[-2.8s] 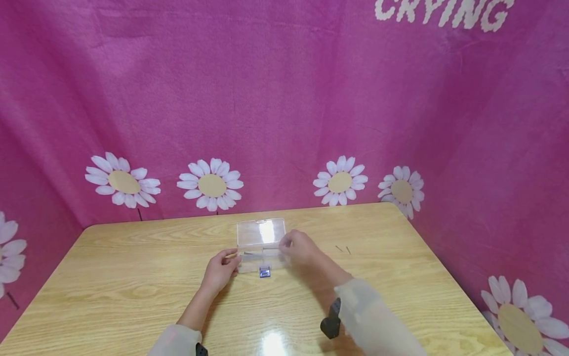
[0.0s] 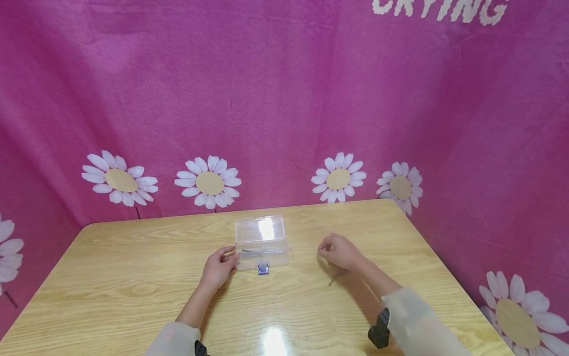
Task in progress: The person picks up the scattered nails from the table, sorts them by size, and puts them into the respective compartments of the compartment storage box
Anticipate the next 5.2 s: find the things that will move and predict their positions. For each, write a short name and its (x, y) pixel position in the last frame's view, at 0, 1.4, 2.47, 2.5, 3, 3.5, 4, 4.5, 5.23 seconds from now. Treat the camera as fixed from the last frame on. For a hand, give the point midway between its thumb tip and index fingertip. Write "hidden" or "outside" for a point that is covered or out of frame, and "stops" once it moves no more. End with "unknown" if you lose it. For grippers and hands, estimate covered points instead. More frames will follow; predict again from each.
long metal nail: hidden (336, 264) (338, 264) (337, 264) (331, 257) (324, 253) (317, 252) (310, 250) (297, 249)
right hand: (321, 249) (345, 266) (349, 263) (349, 262) (342, 257) (336, 252) (330, 250) (323, 248) (310, 246)

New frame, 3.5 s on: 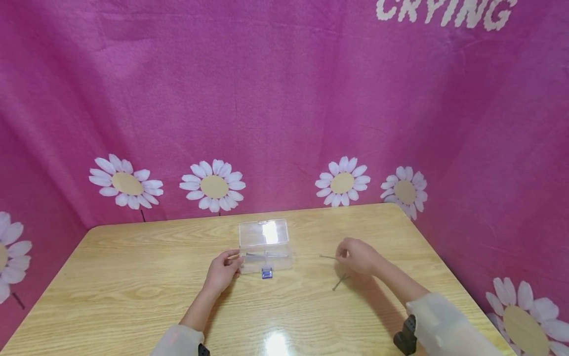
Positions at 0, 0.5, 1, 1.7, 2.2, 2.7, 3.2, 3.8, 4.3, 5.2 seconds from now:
long metal nail: (328, 257) (321, 255) (314, 254) (301, 252) (295, 253) (286, 251) (280, 249) (276, 250) stops
right hand: (341, 256) (334, 254) (327, 252) (314, 250) (308, 250) (298, 248) (293, 246) (287, 248) stops

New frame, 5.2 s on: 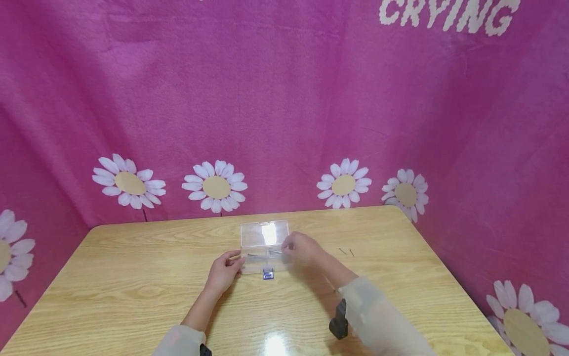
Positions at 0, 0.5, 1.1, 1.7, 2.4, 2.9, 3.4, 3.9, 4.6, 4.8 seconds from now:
long metal nail: (339, 285) (339, 285) (339, 285) (339, 285) (342, 283) (338, 279) (337, 276) (336, 271) (331, 265) (330, 264)
right hand: (287, 246) (292, 246) (316, 253) (335, 271) (346, 273) (346, 274) (345, 271) (345, 267) (342, 261) (341, 260)

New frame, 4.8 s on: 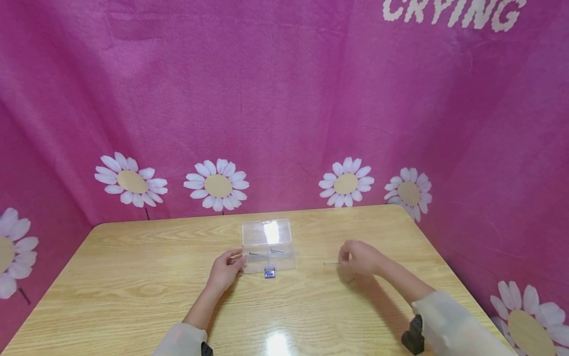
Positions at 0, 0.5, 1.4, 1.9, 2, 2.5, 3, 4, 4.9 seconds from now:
long metal nail: (332, 263) (325, 259) (302, 250) (290, 246) (286, 246) (282, 246) (280, 248) stops
right hand: (343, 260) (336, 256) (313, 249) (301, 246) (299, 246) (293, 245) (292, 245) (289, 243) (319, 247)

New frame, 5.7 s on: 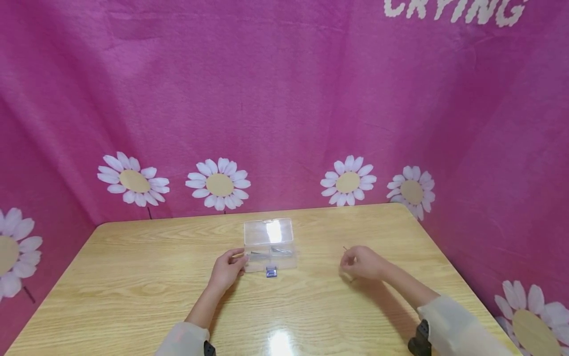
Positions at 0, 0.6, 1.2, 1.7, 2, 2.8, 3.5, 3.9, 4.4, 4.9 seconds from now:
short metal nail: (353, 281) (353, 281) (352, 280) (345, 273) (335, 266) (308, 256) (286, 255) (270, 255) (260, 259) (257, 260)
right hand: (342, 266) (353, 276) (354, 276) (349, 271) (339, 264) (315, 253) (293, 254) (281, 255) (268, 256) (265, 257)

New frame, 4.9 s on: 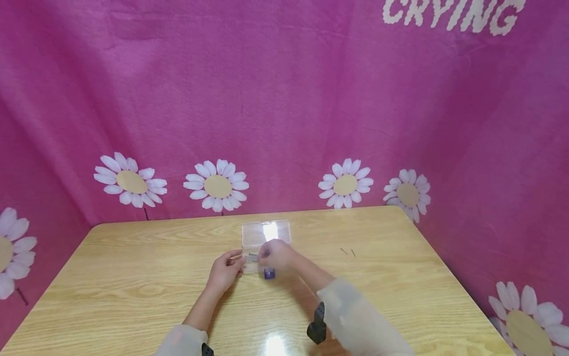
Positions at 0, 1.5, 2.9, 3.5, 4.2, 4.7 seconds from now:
right hand: (264, 259) (302, 242) (350, 249) stops

